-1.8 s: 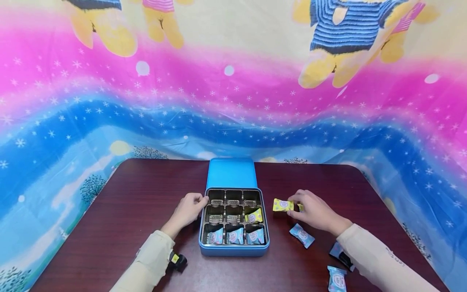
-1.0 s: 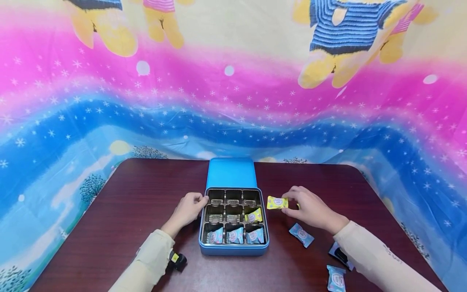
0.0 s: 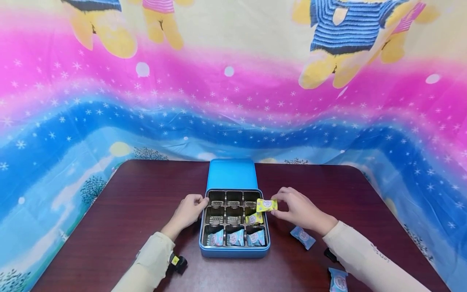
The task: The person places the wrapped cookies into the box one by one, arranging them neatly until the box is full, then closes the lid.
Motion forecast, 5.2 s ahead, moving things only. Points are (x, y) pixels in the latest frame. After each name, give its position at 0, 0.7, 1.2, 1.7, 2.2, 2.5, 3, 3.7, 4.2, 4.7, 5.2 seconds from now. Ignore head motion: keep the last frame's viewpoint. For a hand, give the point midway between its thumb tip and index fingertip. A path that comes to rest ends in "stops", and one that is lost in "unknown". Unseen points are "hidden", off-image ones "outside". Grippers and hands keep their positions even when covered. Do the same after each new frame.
yellow wrapped cookie: (266, 205) (259, 205) (254, 206) (250, 208) (245, 213) (242, 215) (238, 215) stops
right hand: (273, 208) (266, 208) (261, 209) (256, 211) (251, 215) (248, 217) (244, 216) (241, 218) (239, 218) (240, 217) (244, 216)

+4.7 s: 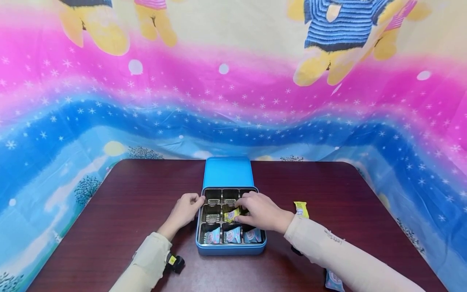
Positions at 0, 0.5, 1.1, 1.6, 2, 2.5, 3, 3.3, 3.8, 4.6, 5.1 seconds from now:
right hand: (237, 215) (240, 213) (244, 212) (250, 211) (256, 210) (261, 209) (268, 208) (273, 207) (283, 207) (296, 208) (301, 209)

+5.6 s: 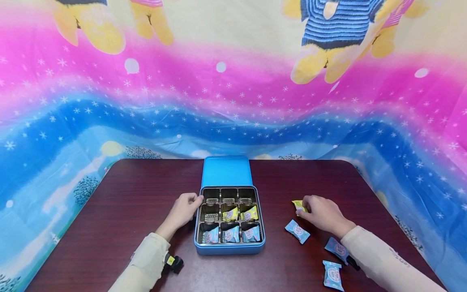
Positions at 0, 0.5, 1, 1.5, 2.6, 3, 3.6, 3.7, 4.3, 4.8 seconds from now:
yellow wrapped cookie: (299, 207) (298, 205) (296, 202) (297, 203) (296, 206) (293, 204) (289, 202) (288, 202) (283, 201) (276, 202)
right hand: (303, 212) (304, 212) (303, 204) (299, 207) (302, 211) (300, 207) (296, 206) (296, 206) (289, 206) (283, 206)

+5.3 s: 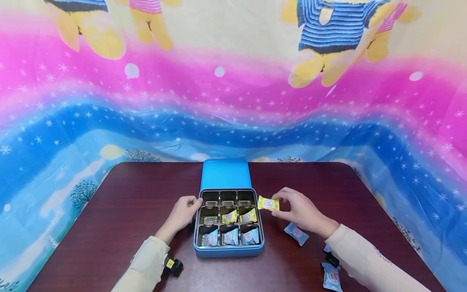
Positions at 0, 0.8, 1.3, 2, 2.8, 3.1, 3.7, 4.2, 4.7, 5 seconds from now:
yellow wrapped cookie: (269, 204) (256, 206) (250, 206) (240, 206) (231, 209) (226, 210) (220, 213) (215, 215) stops
right hand: (274, 208) (262, 210) (256, 210) (246, 210) (236, 212) (232, 212) (225, 216) (221, 218) stops

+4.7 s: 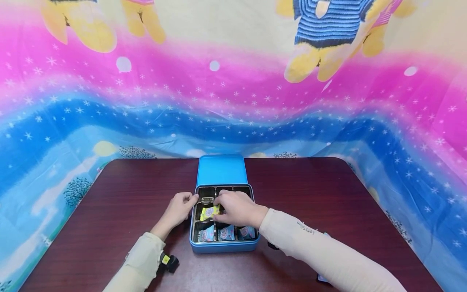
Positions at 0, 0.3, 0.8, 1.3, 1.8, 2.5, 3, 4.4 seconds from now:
right hand: (215, 213) (215, 213) (214, 213) (215, 211) (221, 208) (235, 204) (250, 201) (285, 212)

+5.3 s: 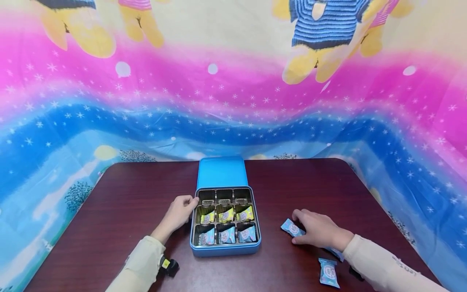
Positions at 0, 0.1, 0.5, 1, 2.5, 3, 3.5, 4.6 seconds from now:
blue wrapped cookie: (293, 229) (292, 229) (292, 228) (292, 230) (292, 224) (289, 221) (284, 216) (275, 212)
right hand: (295, 234) (295, 234) (298, 233) (298, 230) (300, 224) (296, 221) (292, 216) (283, 212)

